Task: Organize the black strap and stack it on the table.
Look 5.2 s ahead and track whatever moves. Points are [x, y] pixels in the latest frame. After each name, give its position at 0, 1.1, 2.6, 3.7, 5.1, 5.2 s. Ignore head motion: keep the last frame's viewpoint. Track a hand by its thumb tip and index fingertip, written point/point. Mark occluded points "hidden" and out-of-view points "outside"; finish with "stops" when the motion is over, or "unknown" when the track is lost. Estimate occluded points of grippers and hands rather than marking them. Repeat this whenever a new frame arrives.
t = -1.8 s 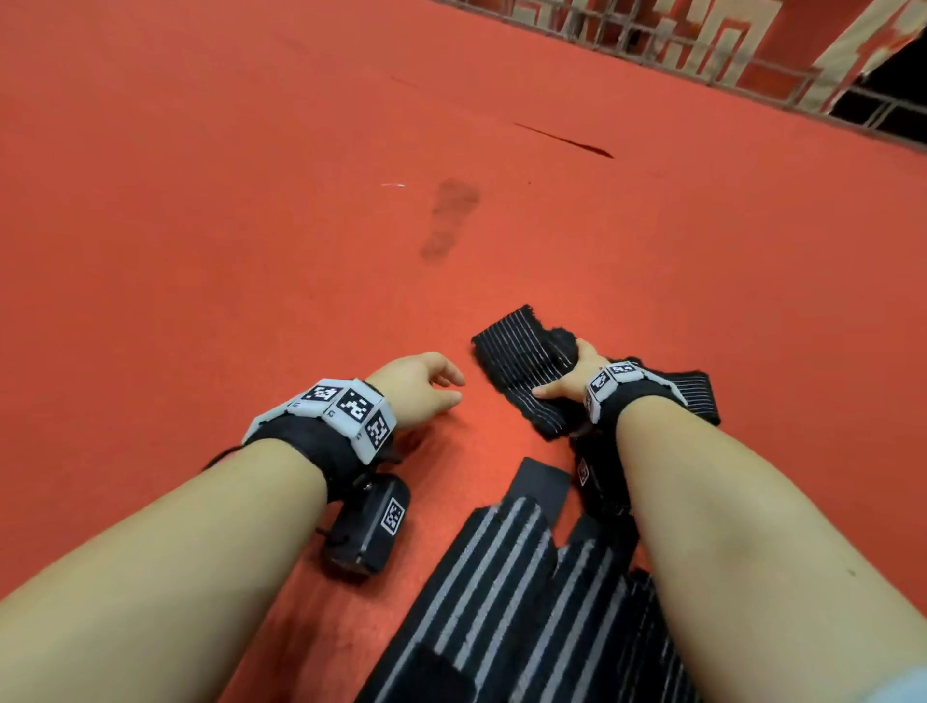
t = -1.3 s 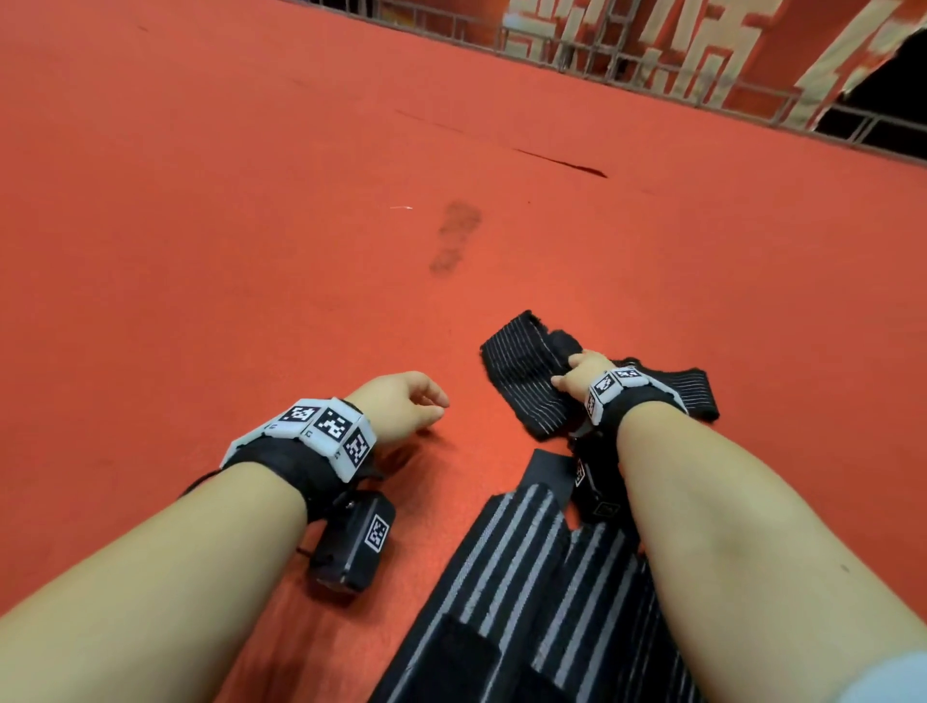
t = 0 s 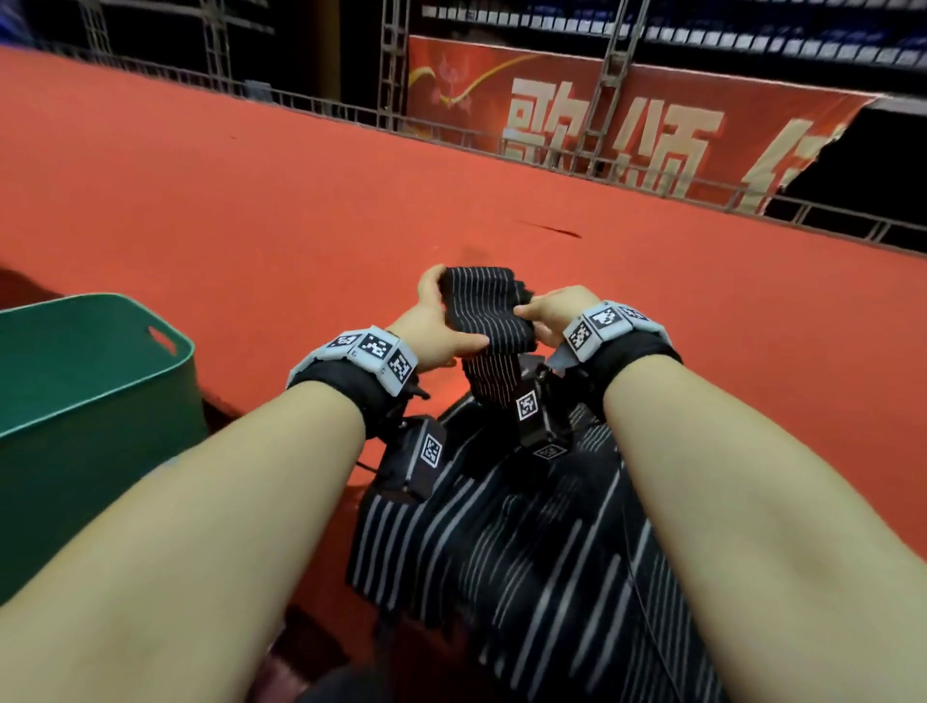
black strap with thin white pinstripes: [487, 322] [474, 418] [480, 423] [460, 422] [444, 443] [444, 445]
left hand: [485, 346]/[443, 273] [430, 398]/[439, 424] [411, 402]/[429, 422] [442, 418]/[457, 412] [412, 402]/[419, 412] [413, 402]/[420, 414]
right hand: [511, 313]/[511, 314] [533, 448]/[530, 437] [546, 400]/[544, 385] [480, 402]/[485, 370] [473, 406]/[479, 368] [471, 408]/[473, 377]

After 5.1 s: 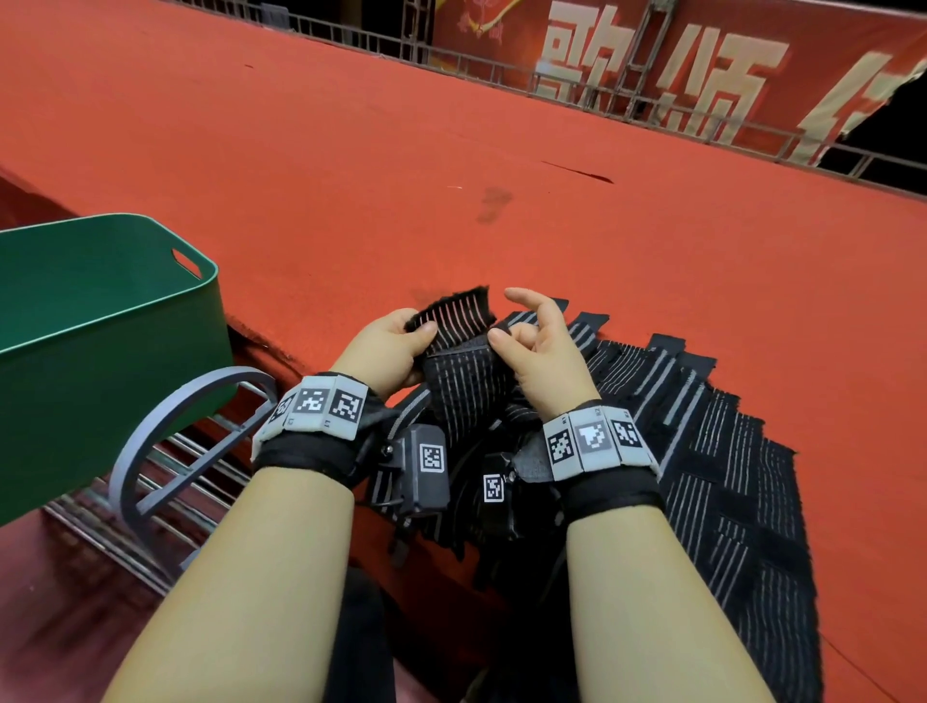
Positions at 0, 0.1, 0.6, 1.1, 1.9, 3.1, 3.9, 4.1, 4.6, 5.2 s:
black strap with thin white pinstripes: [463, 365] [463, 367] [504, 366] [470, 371] [517, 368] [519, 358] [531, 345] [524, 351] [514, 361] [512, 371]
left hand: [433, 323]/[439, 332] [434, 323]/[440, 334] [433, 317]/[421, 284] [432, 310]/[429, 301] [434, 315]/[438, 308] [488, 357]/[491, 309] [518, 323]/[520, 271] [511, 314]/[520, 269] [517, 330]/[515, 266] [468, 311]/[473, 309]
right hand: [494, 328]/[502, 290] [492, 330]/[496, 298] [542, 308]/[539, 301] [531, 344]/[536, 327] [618, 318]/[601, 320] [568, 318]/[571, 327] [555, 290]/[532, 303] [549, 299]/[522, 286] [536, 335]/[528, 290] [575, 316]/[578, 312]

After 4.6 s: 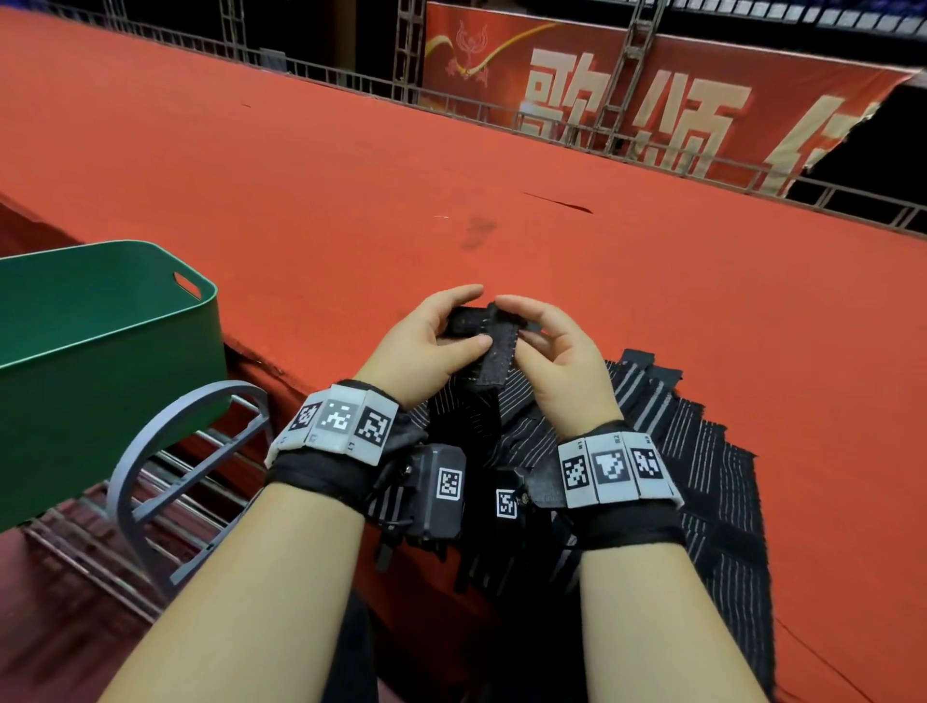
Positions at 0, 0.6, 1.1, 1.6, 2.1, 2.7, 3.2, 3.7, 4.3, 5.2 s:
black strap with thin white pinstripes: [484, 365] [482, 374] [484, 397] [486, 397] [487, 394] [484, 380] [490, 291] [507, 254] [527, 258] [549, 441]
left hand: [485, 338]/[484, 283] [444, 323]/[448, 322] [447, 314]/[450, 305] [458, 318]/[466, 308] [459, 307]/[475, 300] [464, 289]/[482, 267] [472, 237]/[464, 225] [477, 238]/[467, 251] [507, 247]/[498, 211] [541, 329]/[532, 315]
right hand: [502, 342]/[492, 302] [535, 325]/[536, 321] [512, 322]/[500, 316] [521, 317]/[526, 288] [530, 311]/[519, 306] [518, 303]/[520, 302] [557, 161]/[561, 160] [630, 47]/[637, 45] outside [603, 330]/[599, 325]

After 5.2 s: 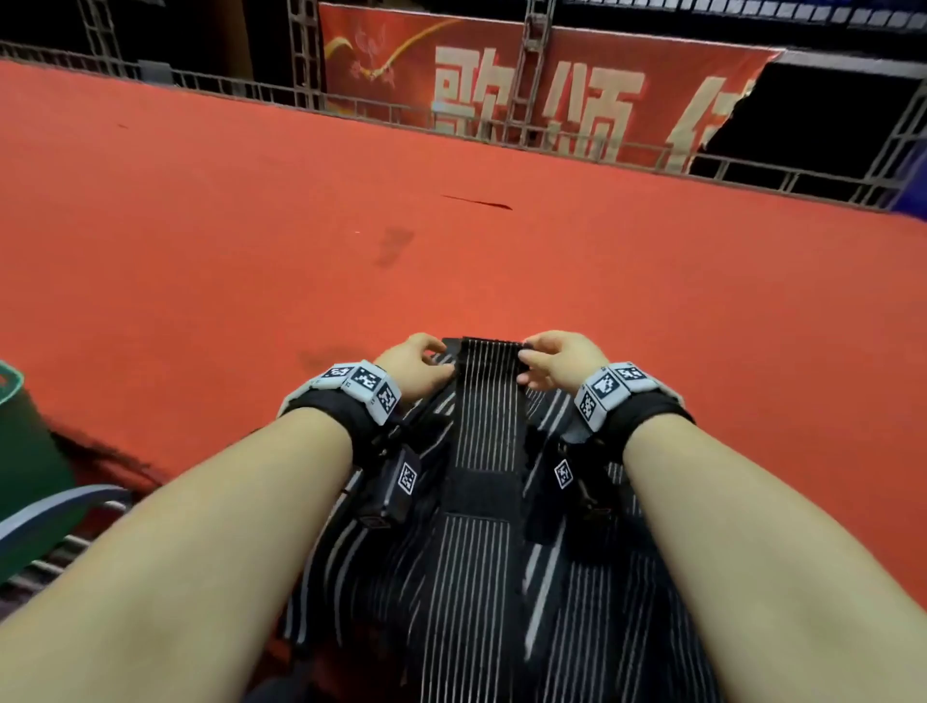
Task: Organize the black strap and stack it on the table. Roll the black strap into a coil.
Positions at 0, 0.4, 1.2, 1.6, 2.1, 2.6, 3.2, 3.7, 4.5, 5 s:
black strap with thin white pinstripes: [481, 490] [485, 512] [486, 501] [487, 501] [488, 495] [487, 494] [482, 504] [483, 504] [475, 509] [473, 501]
left hand: [453, 365]/[444, 348] [477, 397]/[473, 381] [484, 385]/[488, 387] [487, 379]/[483, 375] [474, 389]/[491, 379] [474, 394]/[473, 389] [460, 404]/[463, 413] [452, 445]/[456, 410] [451, 468]/[457, 453] [458, 447]/[464, 462]
right hand: [522, 355]/[518, 348] [517, 407]/[519, 399] [516, 392]/[523, 387] [515, 400]/[517, 383] [515, 386]/[510, 393] [519, 391]/[520, 380] [513, 436]/[511, 414] [517, 450]/[519, 424] [500, 454]/[499, 434] [503, 466]/[506, 438]

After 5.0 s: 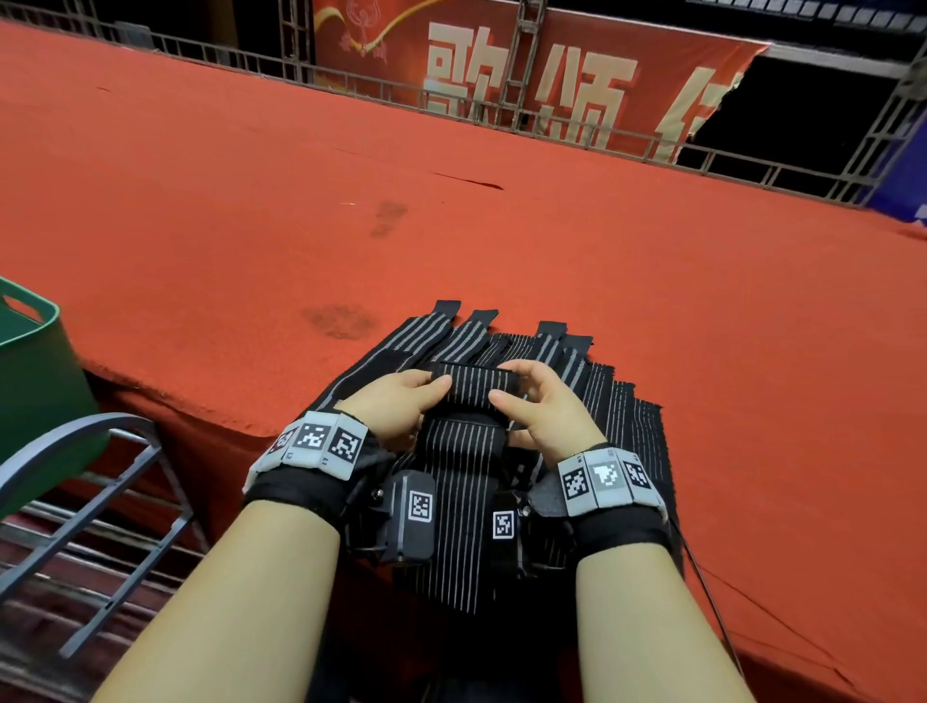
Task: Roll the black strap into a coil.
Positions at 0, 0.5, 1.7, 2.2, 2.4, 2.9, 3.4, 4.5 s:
black strap with thin white pinstripes: [466, 420] [441, 341] [427, 325] [424, 320] [416, 318] [425, 330] [416, 329] [421, 341]
left hand: [454, 373]/[458, 390] [428, 284]/[428, 282] [409, 283]/[418, 255] [410, 295]/[418, 271] [391, 305]/[401, 268] [403, 318]/[378, 257] [398, 321]/[399, 277] [408, 281]/[406, 295]
right hand: [493, 390]/[495, 368] [477, 300]/[485, 265] [463, 287]/[463, 257] [471, 316]/[452, 270] [466, 289]/[463, 255] [454, 311]/[460, 273] [441, 341]/[440, 283] [454, 355]/[445, 314]

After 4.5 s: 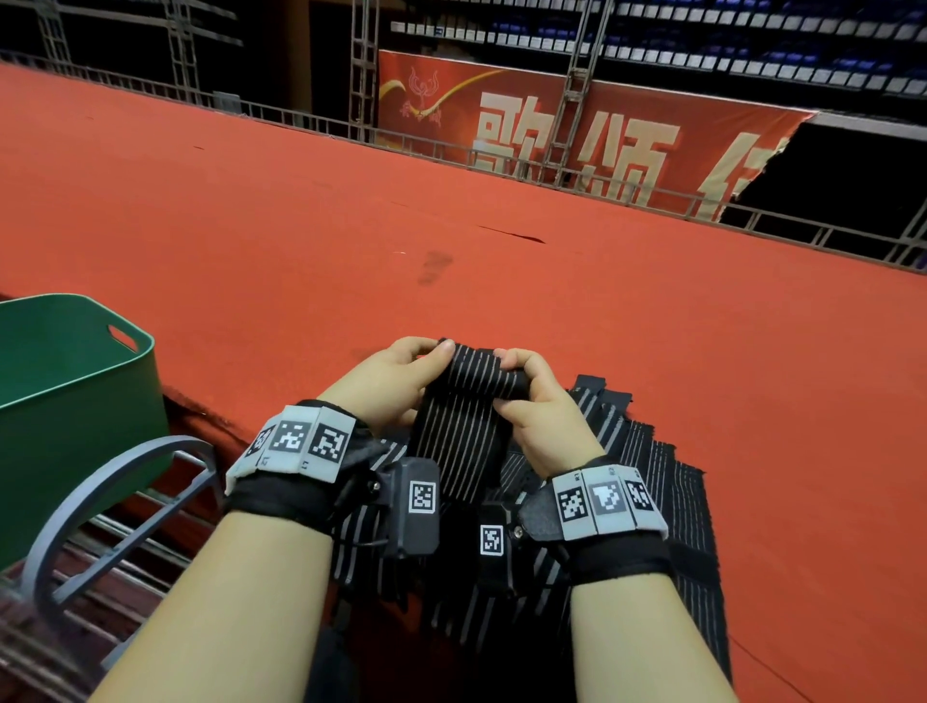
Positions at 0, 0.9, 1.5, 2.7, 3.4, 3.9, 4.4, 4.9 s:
black strap with thin white pinstripes: [471, 394] [464, 396] [453, 394] [346, 325] [351, 341] [341, 334] stops
black strap with wide gray stripes: [353, 548] [353, 548] [353, 548] [353, 548] [353, 548] [353, 548] [445, 338] [440, 251]
left hand: [461, 337]/[457, 348] [441, 346]/[444, 366] [419, 399]/[433, 361] [327, 312]/[325, 301] [333, 329]/[333, 317] [388, 341]/[378, 334] [442, 393]/[426, 394] [453, 341]/[436, 352]
right hand: [497, 407]/[493, 369] [489, 408]/[502, 373] [478, 379]/[478, 369] [354, 330]/[363, 320] [361, 337]/[369, 338] [456, 328]/[462, 339] [475, 368]/[482, 358] [485, 323]/[483, 312]

